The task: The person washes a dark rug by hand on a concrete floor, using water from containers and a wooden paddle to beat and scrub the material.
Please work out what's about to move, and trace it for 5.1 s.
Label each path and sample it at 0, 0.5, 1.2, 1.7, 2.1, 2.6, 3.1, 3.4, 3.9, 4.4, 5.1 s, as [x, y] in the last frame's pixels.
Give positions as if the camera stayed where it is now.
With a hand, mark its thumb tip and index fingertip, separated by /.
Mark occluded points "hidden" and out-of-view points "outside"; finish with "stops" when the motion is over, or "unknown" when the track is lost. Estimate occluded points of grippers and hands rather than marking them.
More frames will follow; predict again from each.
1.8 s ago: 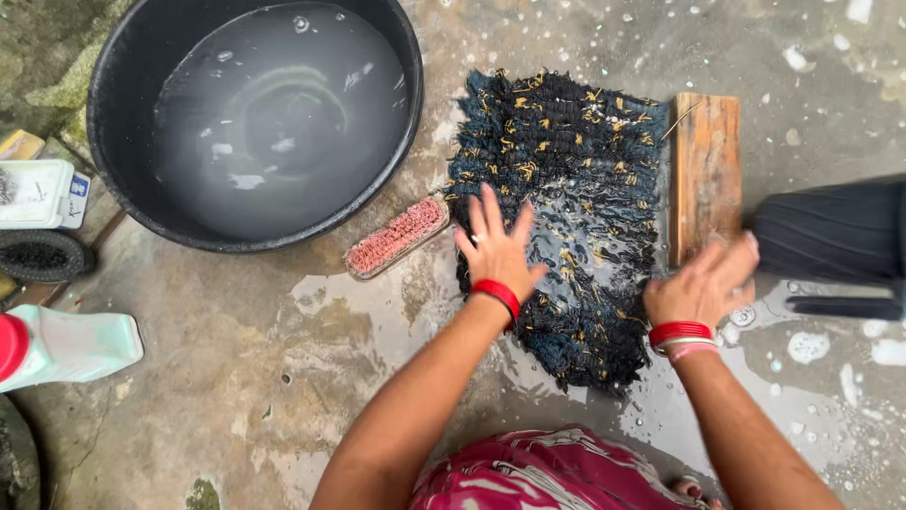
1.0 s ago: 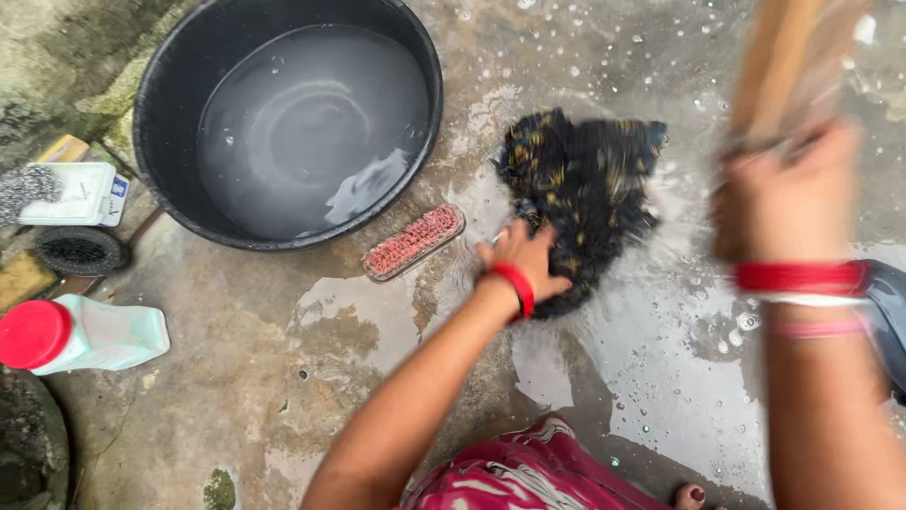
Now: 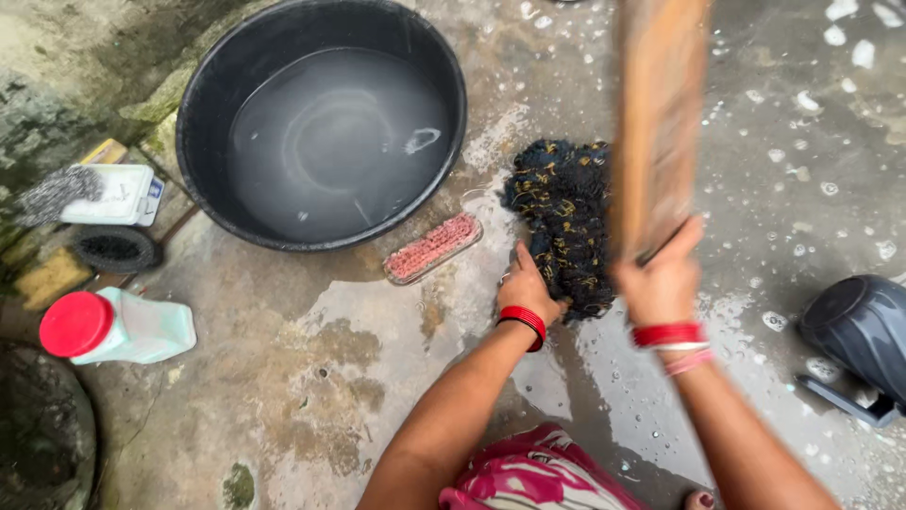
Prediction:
dark woven rug: [563, 220] [596, 163] [546, 229] [529, 232] [565, 192] [557, 192] [557, 192] [557, 192] [557, 164] [561, 222] [530, 225]
wooden washing paddle: [658, 120] [739, 88] [658, 110] [636, 127] [651, 92] [555, 216] [549, 165] [686, 98] [641, 97] [703, 74] [576, 190]
pink scrub brush: [433, 248] [433, 248] [433, 248] [433, 248] [433, 248] [433, 248] [423, 258] [402, 260] stops
left hand: [565, 305]/[513, 244] [568, 207]/[581, 179] [536, 325]/[510, 263] [542, 319]/[486, 258] [531, 208]/[518, 181] [515, 330]/[498, 251] [485, 302]/[469, 258] [456, 268]/[444, 241] [541, 210]/[527, 186] [557, 308]/[538, 231] [536, 327]/[514, 259]
right hand: [626, 262]/[692, 226] [699, 190]/[717, 163] [618, 236]/[700, 207] [602, 268]/[676, 228] [638, 211]/[649, 197] [572, 303]/[623, 255] [562, 279]/[615, 235] [644, 198]/[692, 166] [628, 239]/[640, 228] [642, 207]/[732, 176] [587, 281]/[629, 255]

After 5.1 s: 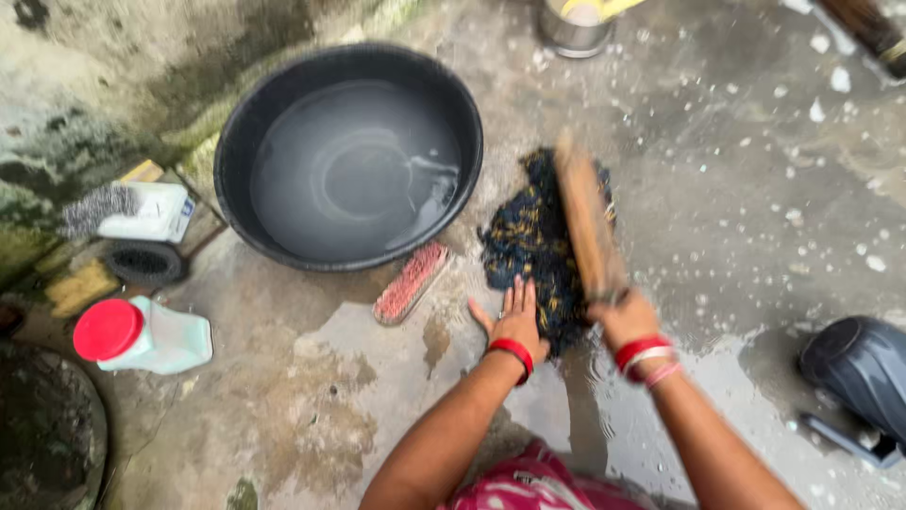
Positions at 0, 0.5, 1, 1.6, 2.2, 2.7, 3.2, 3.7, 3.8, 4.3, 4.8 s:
dark woven rug: [541, 248] [552, 235] [552, 227] [577, 217] [573, 235] [565, 244] [572, 233] [574, 237] [558, 247] [593, 171] [557, 245]
wooden washing paddle: [589, 220] [575, 229] [594, 230] [805, 63] [684, 125] [662, 146] [722, 107] [791, 86] [598, 220] [871, 63] [613, 199]
left hand: [546, 351]/[527, 283] [507, 314]/[515, 255] [562, 316]/[505, 254] [563, 330]/[556, 262] [551, 339]/[531, 278] [547, 343]/[528, 282] [547, 336]/[528, 274] [552, 338]/[516, 271] [555, 339]/[498, 277] [585, 237]/[603, 163] [550, 349]/[533, 283]
right hand: [598, 308]/[640, 285] [595, 312]/[631, 290] [597, 310]/[638, 291] [724, 199]/[771, 175] [661, 252]/[727, 223] [627, 273]/[706, 241] [652, 246]/[737, 214] [686, 224]/[786, 196] [616, 313]/[675, 275] [773, 193]/[794, 183] [626, 313]/[640, 296]

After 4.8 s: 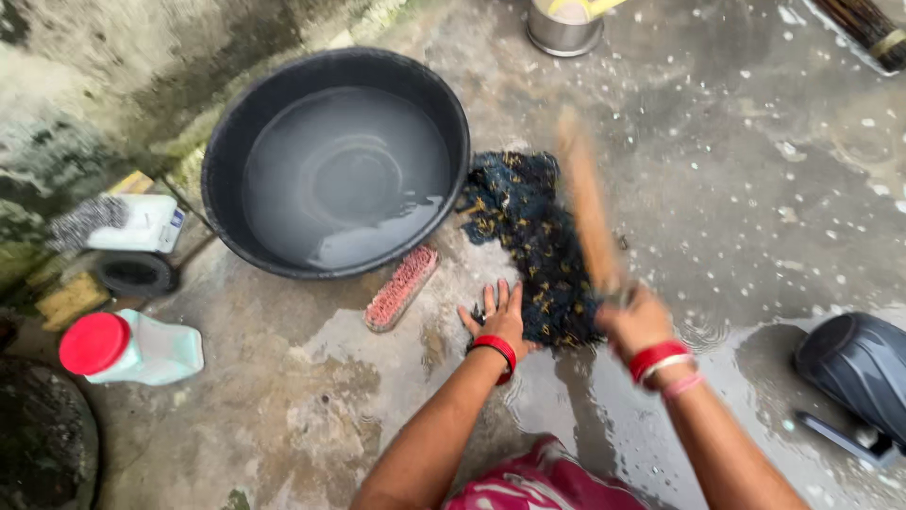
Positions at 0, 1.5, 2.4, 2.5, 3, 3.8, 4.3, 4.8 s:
dark woven rug: [538, 248] [597, 134] [531, 241] stops
wooden washing paddle: [589, 201] [876, 59] [593, 188] [578, 230] [571, 229] [560, 240] stops
left hand: [532, 352]/[515, 286] [587, 157]/[589, 120] [510, 285]/[490, 232] [497, 298]/[480, 246] [391, 238]/[372, 213] [384, 253]/[365, 225] [304, 315]/[270, 260] [323, 307]/[273, 263]
right hand: [604, 314]/[619, 296] [792, 183]/[796, 191] [602, 295]/[659, 258] [586, 330]/[639, 294] [556, 288]/[591, 236] [399, 264]/[391, 229] [329, 320]/[307, 256] [337, 330]/[300, 265]

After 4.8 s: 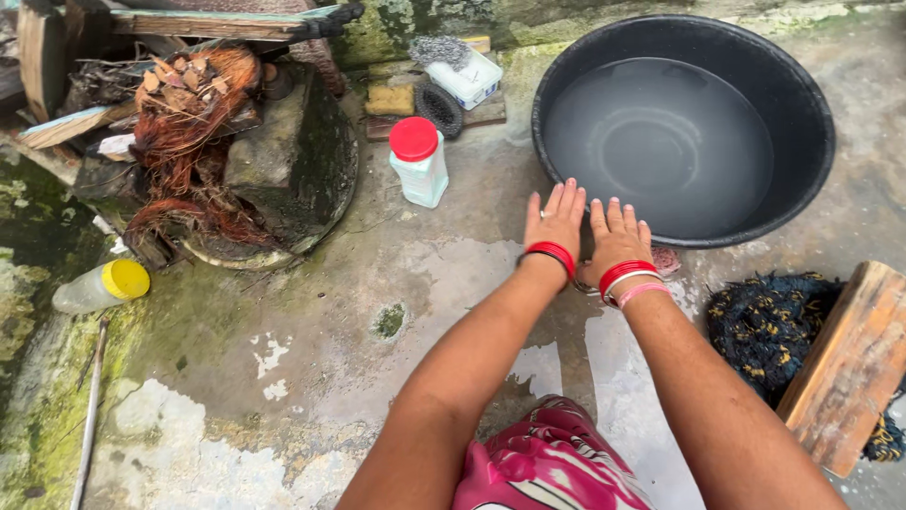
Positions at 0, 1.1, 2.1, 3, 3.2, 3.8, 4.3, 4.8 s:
left hand: [576, 241]/[576, 181] [587, 257]/[578, 195] [588, 239]/[592, 200] [594, 244]/[596, 201] [598, 251]/[594, 201] [590, 243]/[598, 208] [596, 249]/[597, 208] [584, 243]/[597, 215]
right hand: [582, 268]/[598, 198] [594, 262]/[598, 202] [600, 256]/[602, 215] [609, 258]/[621, 224] [607, 256]/[620, 222] [600, 259]/[619, 225] [604, 258]/[621, 222] [618, 258]/[623, 231]

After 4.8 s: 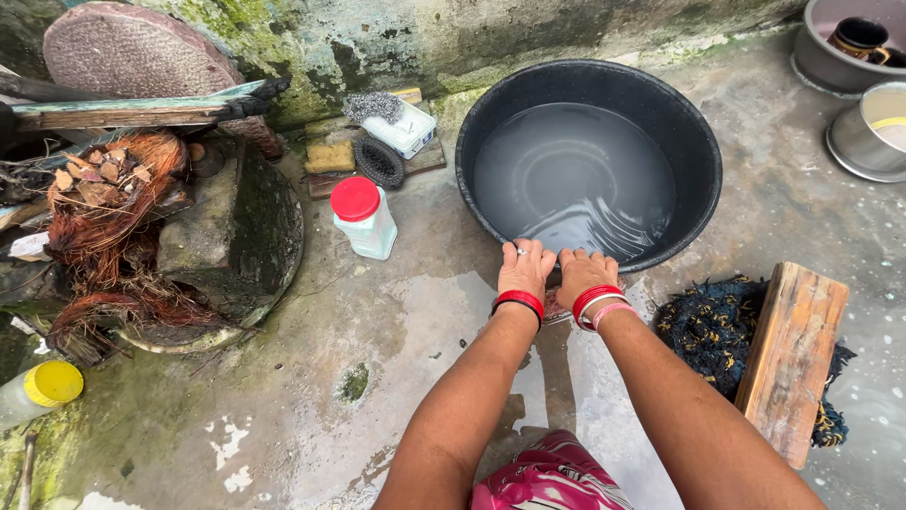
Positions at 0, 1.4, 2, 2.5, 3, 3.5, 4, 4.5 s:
left hand: [532, 279]/[539, 250] [532, 295]/[540, 249] [529, 301]/[540, 251] [531, 298]/[539, 251] [527, 300]/[539, 251] [528, 297]/[541, 253] [532, 297]/[542, 254] [537, 294]/[541, 255]

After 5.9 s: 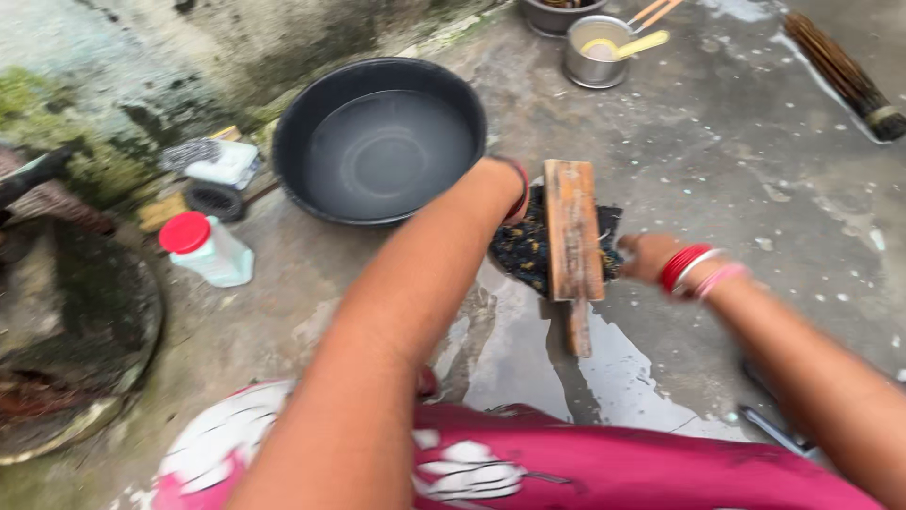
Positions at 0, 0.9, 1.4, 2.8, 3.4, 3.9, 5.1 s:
dark woven rug: [538, 248] [621, 131] [576, 263] [582, 214] [567, 247] [577, 246] [590, 207]
wooden washing paddle: [573, 234] [901, 98] [610, 240] outside [834, 137] [808, 140] [716, 224]
left hand: [520, 206]/[520, 198] [627, 149]/[631, 112] [569, 313]/[546, 272] [604, 273]/[639, 239] [573, 301]/[540, 252] [524, 270]/[531, 234] [625, 168]/[601, 157]
right hand: [619, 272]/[619, 242] [839, 182]/[830, 190] [623, 315]/[640, 301] [840, 190]/[849, 182] [712, 255]/[734, 248] [694, 262]/[718, 255] [627, 284]/[683, 217]

